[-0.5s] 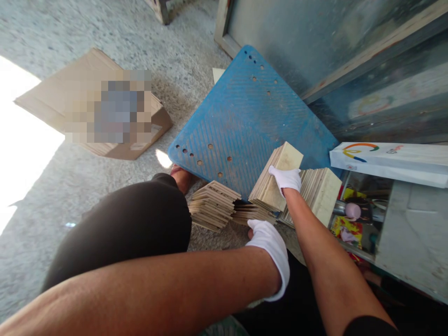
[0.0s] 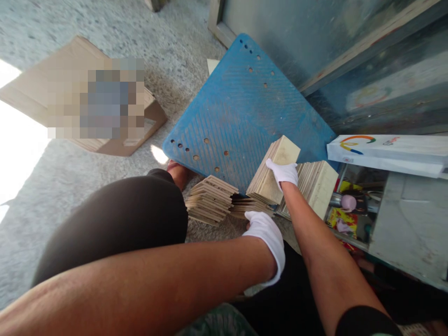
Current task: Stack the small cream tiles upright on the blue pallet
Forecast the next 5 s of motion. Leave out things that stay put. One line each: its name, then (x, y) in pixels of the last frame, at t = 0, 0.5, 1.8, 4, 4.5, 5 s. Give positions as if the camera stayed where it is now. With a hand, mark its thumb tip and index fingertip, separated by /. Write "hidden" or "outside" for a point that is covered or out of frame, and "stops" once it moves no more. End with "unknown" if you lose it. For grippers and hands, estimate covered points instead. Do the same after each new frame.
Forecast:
small cream tile bunch: (284, 157) (288, 165) (288, 165) hidden hidden hidden
small cream tile bunch: hidden hidden (283, 236) hidden (286, 164) (292, 163)
right hand: (266, 161)/(294, 165) (289, 197)/(294, 197) (259, 226)/(285, 225) unknown

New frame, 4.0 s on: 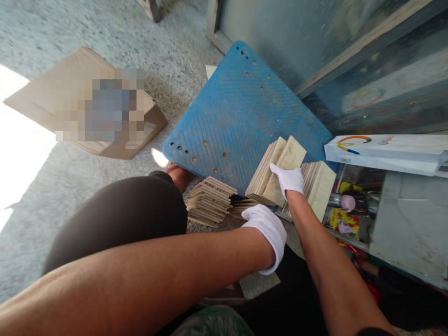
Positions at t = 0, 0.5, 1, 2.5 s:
left hand: (264, 262)/(271, 228) (260, 266)/(268, 231) (271, 210)/(276, 201) (277, 243)/(275, 244)

